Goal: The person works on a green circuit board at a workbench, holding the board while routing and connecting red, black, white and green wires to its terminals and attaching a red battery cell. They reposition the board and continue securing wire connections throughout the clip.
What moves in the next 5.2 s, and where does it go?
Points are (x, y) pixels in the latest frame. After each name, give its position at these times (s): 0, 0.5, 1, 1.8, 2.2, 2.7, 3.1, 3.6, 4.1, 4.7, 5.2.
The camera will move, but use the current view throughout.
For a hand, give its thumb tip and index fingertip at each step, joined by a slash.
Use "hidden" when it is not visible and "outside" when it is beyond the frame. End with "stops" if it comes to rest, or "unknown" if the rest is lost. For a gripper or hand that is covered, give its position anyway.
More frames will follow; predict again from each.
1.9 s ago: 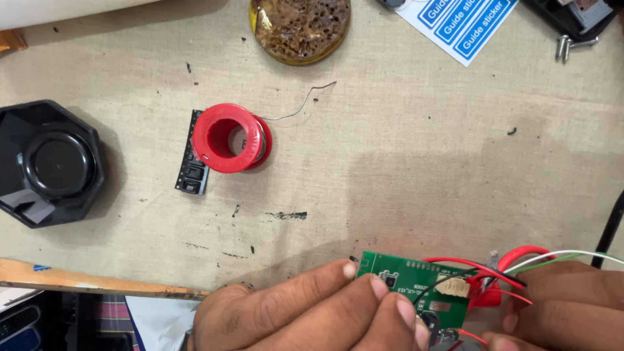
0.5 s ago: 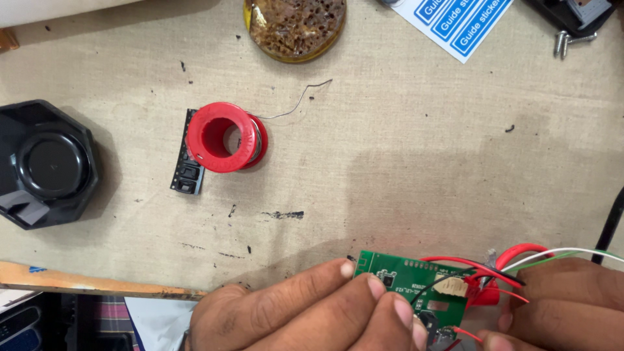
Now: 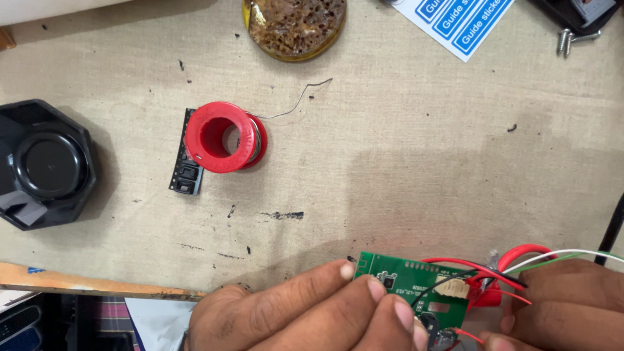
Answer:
green circuit board: (413, 294) (410, 296) (410, 298) (409, 297) (410, 296) (410, 296) (409, 297) (409, 295) (405, 297) (424, 347) outside
red cable with exposed colored wires: (527, 251) (530, 255) (534, 258) (531, 257) (531, 257) (530, 256) (532, 258) (531, 255) (534, 259) (499, 270) (453, 313)
left hand: (387, 308)/(400, 316) (366, 295)/(391, 312) (369, 301)/(389, 320) (366, 299)/(388, 322) (371, 297)/(390, 318) (364, 296)/(390, 317) (376, 304)/(393, 322) (369, 300)/(387, 314) (376, 301)/(390, 319) (359, 348)/outside outside
right hand: (485, 333)/(514, 332) (498, 340)/(530, 337) outside/(528, 346) (499, 347)/(532, 343) (494, 347)/(528, 345) (491, 342)/(529, 343) (491, 343)/(528, 345) (489, 345)/(523, 349) (501, 338)/(529, 339) outside outside

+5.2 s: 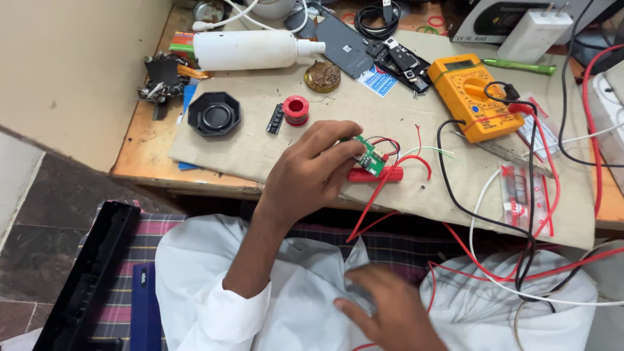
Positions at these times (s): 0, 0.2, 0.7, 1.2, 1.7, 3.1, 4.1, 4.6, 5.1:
red cable with exposed colored wires: (387, 175) (387, 175) (387, 175) (371, 205) (377, 195) (377, 191) (401, 185) stops
right hand: (340, 305)/(349, 277) (347, 341)/(349, 314) (379, 332)/(378, 302) (362, 234)/(367, 221) (378, 206)/(390, 204) (371, 197)/(390, 198) (401, 183)/(408, 192) stops

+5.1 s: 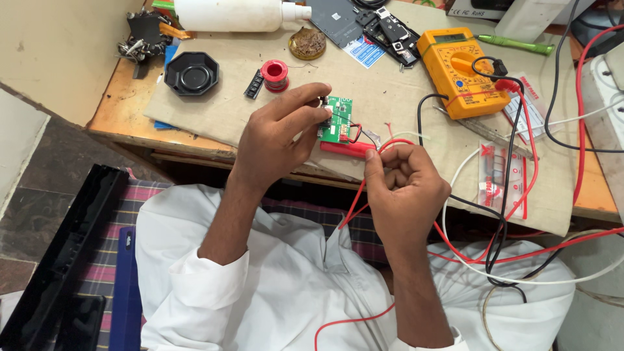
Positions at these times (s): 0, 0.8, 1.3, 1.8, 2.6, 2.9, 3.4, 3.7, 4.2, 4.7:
red cable with exposed colored wires: (376, 154) (387, 155) (394, 170) (396, 171) (399, 178) (400, 177) (394, 177) (389, 177) stops
right hand: (373, 152)/(380, 160) (381, 153)/(405, 139) (395, 162)/(409, 130) (402, 159)/(417, 136) (404, 150)/(411, 140) (407, 150)/(413, 147) (399, 154)/(406, 146) (390, 155)/(395, 147) (403, 153)/(393, 145) (390, 157)/(393, 145)

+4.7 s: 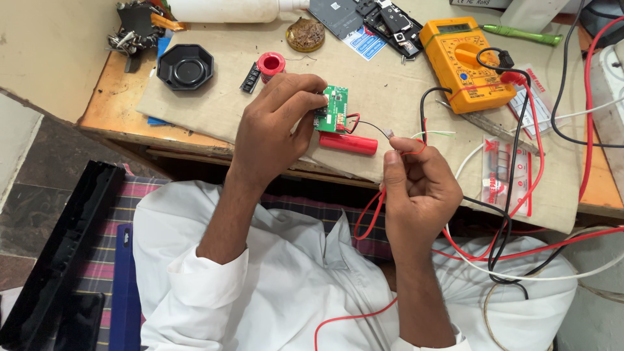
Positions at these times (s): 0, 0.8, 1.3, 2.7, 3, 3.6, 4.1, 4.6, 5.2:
green circuit board: (331, 109) (328, 106) (329, 114) (334, 115) (334, 115) (335, 115) (336, 108) (334, 98) (333, 97)
red cable with exposed colored wires: (389, 175) (402, 170) (402, 165) (380, 148) (371, 149) (369, 143) (352, 152) (365, 149) (368, 154)
left hand: (316, 109)/(318, 102) (314, 106)/(317, 99) (317, 116)/(319, 106) (321, 119)/(328, 102) (320, 120)/(326, 104) (322, 120)/(329, 105) (326, 120)/(328, 99) (325, 107)/(328, 90) (329, 107)/(330, 95)
right hand: (391, 154)/(394, 142) (405, 139)/(411, 137) (405, 125)/(409, 127) (374, 120)/(377, 115) (378, 123)/(381, 120) (383, 124)/(386, 119) (351, 132)/(356, 126) (361, 173)/(371, 158) (365, 165)/(377, 155)

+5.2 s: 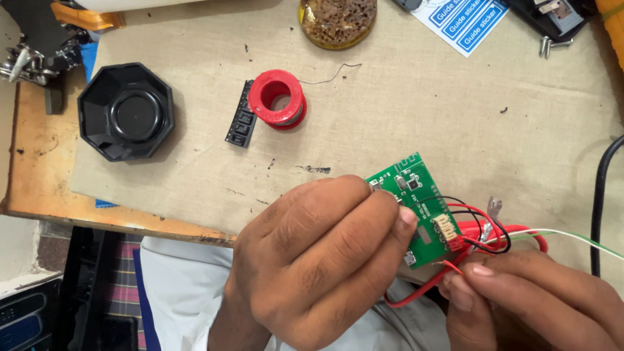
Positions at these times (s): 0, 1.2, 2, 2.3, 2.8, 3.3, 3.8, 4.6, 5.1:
left hand: (404, 226)/(409, 215) (417, 226)/(406, 229) (421, 225)/(410, 229) (419, 228)/(408, 232) (414, 224)/(409, 226) (418, 226)/(409, 230) (408, 225)/(410, 229) (416, 220)/(411, 229) (417, 218)/(412, 227)
right hand: (456, 273)/(486, 272) (439, 270)/(455, 272) (437, 273)/(458, 274) (437, 273)/(458, 274) (447, 269)/(461, 280) (445, 272)/(461, 283) (447, 268)/(461, 283) (446, 273)/(461, 281) (442, 276)/(458, 282)

